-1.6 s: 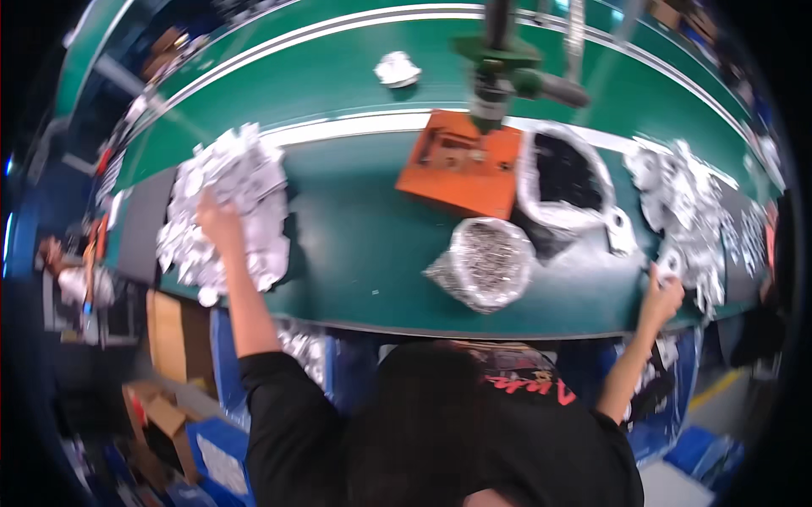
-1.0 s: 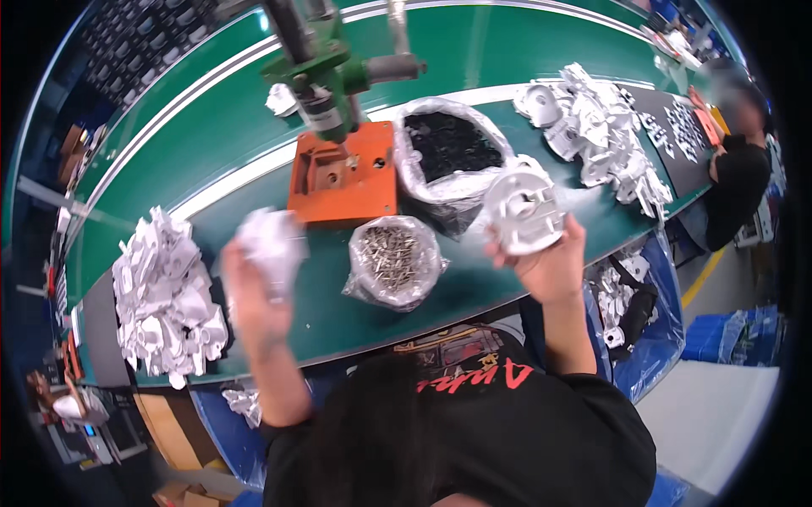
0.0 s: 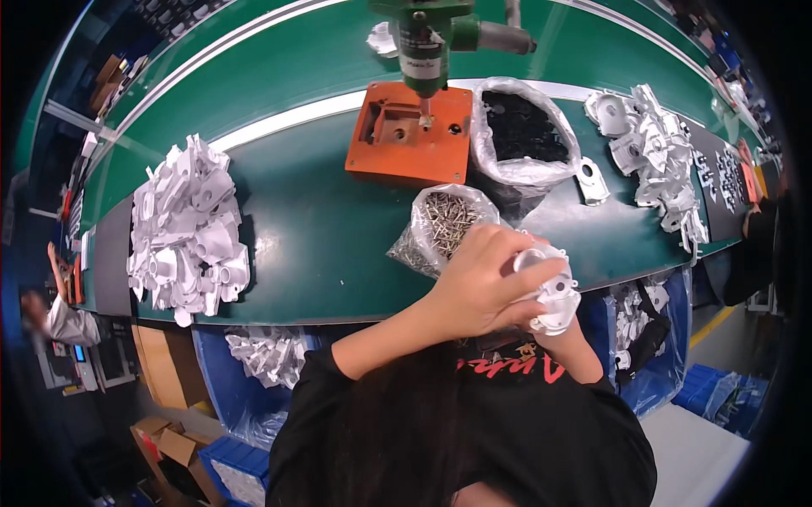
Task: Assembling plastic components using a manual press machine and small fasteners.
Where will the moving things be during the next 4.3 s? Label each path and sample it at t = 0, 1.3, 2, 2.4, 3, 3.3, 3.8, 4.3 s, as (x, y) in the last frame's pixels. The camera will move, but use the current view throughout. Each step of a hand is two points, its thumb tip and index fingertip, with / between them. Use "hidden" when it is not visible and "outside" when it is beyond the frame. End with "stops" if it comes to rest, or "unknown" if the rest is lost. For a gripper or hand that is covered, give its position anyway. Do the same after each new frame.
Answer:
white plastic housing with tube socket: (540, 274) (461, 177) (397, 116) stops
white plastic cover plate: (554, 299) (482, 186) (419, 125) (422, 134) stops
left hand: (540, 317)/(553, 259) (438, 214)/(453, 190) (395, 142)/(394, 130) stops
right hand: (529, 250)/(505, 232) (534, 208)/(525, 196) (504, 132)/(507, 128) (507, 111)/(507, 110) (424, 125)/(434, 116) (438, 126)/(448, 109) (461, 221)/(459, 212) (461, 218)/(461, 211)

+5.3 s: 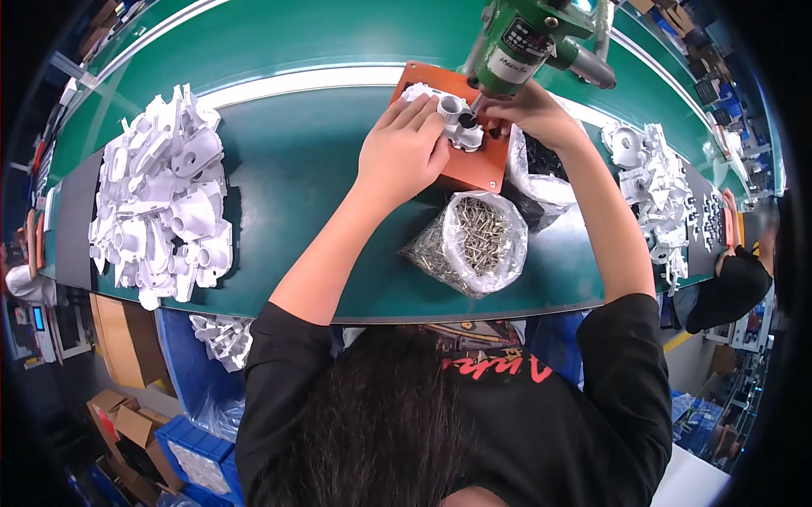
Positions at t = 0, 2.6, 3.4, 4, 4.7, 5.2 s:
white plastic housing with tube socket: (444, 108) (399, 100) (418, 107) (562, 112) (576, 128) (517, 75)
white plastic cover plate: (467, 136) (430, 130) (448, 136) (549, 138) (560, 137) (502, 87)
small black disc: (467, 120) (467, 120) (467, 120) (466, 119) (446, 79) (432, 53)
metal press lever: (604, 24) (638, 106) (631, 21) (642, 51) stops
left hand: (441, 134)/(434, 123) (431, 141)/(433, 122) (444, 136)/(444, 117) (433, 137)/(425, 99) (453, 104)/(438, 68) (417, 72)/(391, 64)
right hand: (485, 109)/(477, 96) (689, 368)/(681, 344) (690, 17)/outside (625, 201)/(632, 192) (604, 195)/(618, 181) (620, 202)/(628, 193)

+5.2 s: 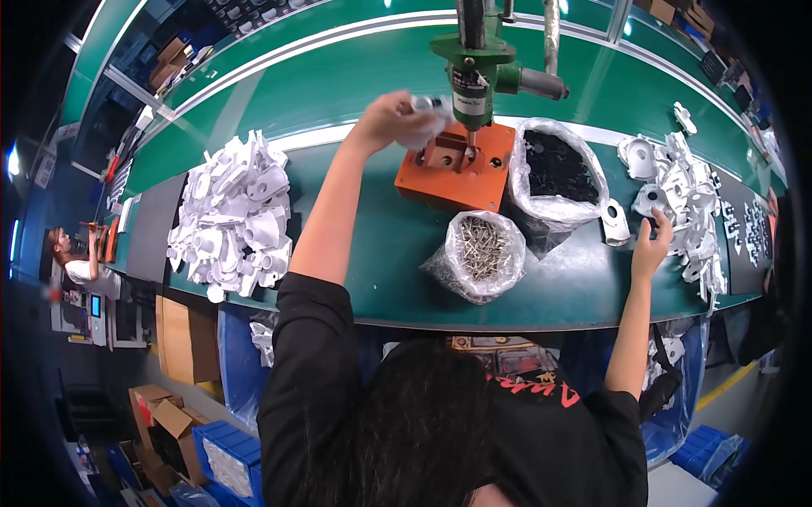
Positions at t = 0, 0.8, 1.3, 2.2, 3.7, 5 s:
white plastic housing with tube socket: (424, 112) (425, 68) stops
white plastic cover plate: (436, 122) (430, 66) stops
white plastic housing with tube socket: hidden (260, 232) (280, 231) (412, 230) (480, 274) (445, 142)
white plastic cover plate: (651, 202) (636, 219) (642, 228) (559, 265) (508, 273) (464, 158)
white plastic housing with tube socket: (269, 267) (269, 267) (294, 282) (313, 274) stops
left hand: (429, 120)/(411, 115) (269, 237)/(259, 226) (282, 233)/(284, 230) (403, 251)/(402, 224) (471, 257)/(488, 247) (440, 171)/(439, 162)
right hand: (645, 219)/(653, 208) (630, 220)/(648, 226) (642, 228)/(653, 226) (562, 273)/(573, 258) (498, 297)/(526, 245) (534, 163)/(537, 152)

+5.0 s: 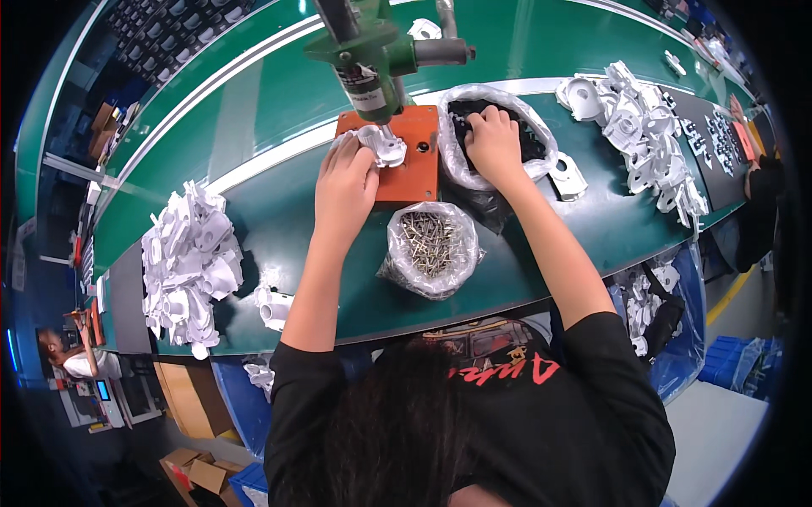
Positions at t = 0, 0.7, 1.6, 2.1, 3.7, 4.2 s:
left hand: (371, 171)/(367, 162) (394, 174)/(382, 163) stops

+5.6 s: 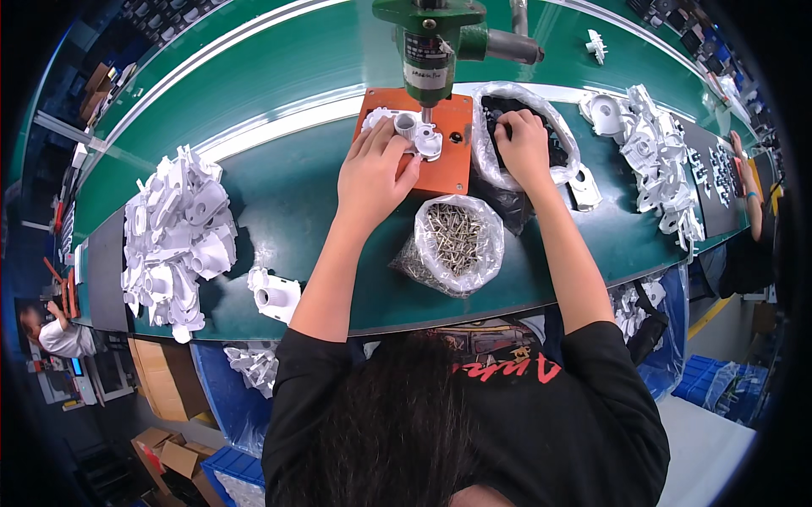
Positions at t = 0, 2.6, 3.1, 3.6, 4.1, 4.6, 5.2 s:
small black disc: hidden hidden hidden hidden hidden (495, 113) (428, 128)

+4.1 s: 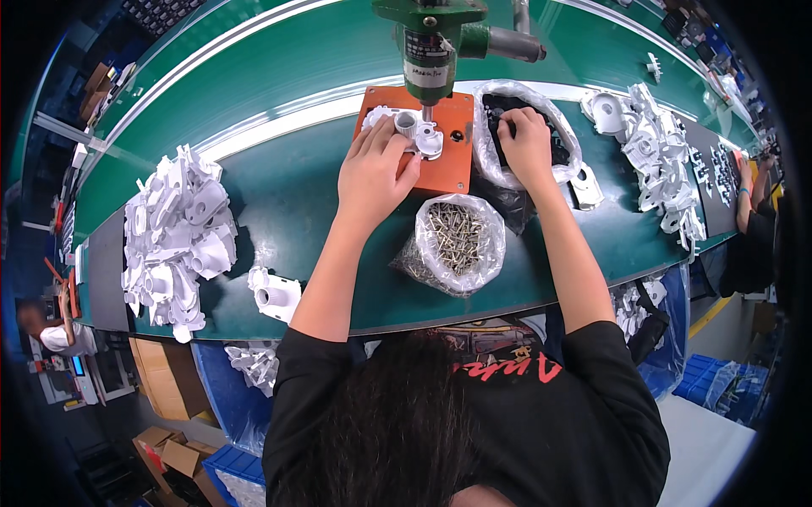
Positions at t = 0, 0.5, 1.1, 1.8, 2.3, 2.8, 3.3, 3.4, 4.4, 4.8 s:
small black disc: hidden (496, 111) (429, 127) stops
small metal pin: hidden hidden hidden hidden hidden hidden hidden hidden (463, 185) (446, 152)
right hand: (503, 121)/(505, 117) (502, 118)/(504, 114) (441, 134)/(440, 121) (437, 125)/(441, 120) (436, 141)/(433, 132) (536, 132)/(537, 118) (473, 231)/(468, 215) (469, 230)/(467, 217) (466, 181)/(469, 176) (463, 153)/(455, 149)

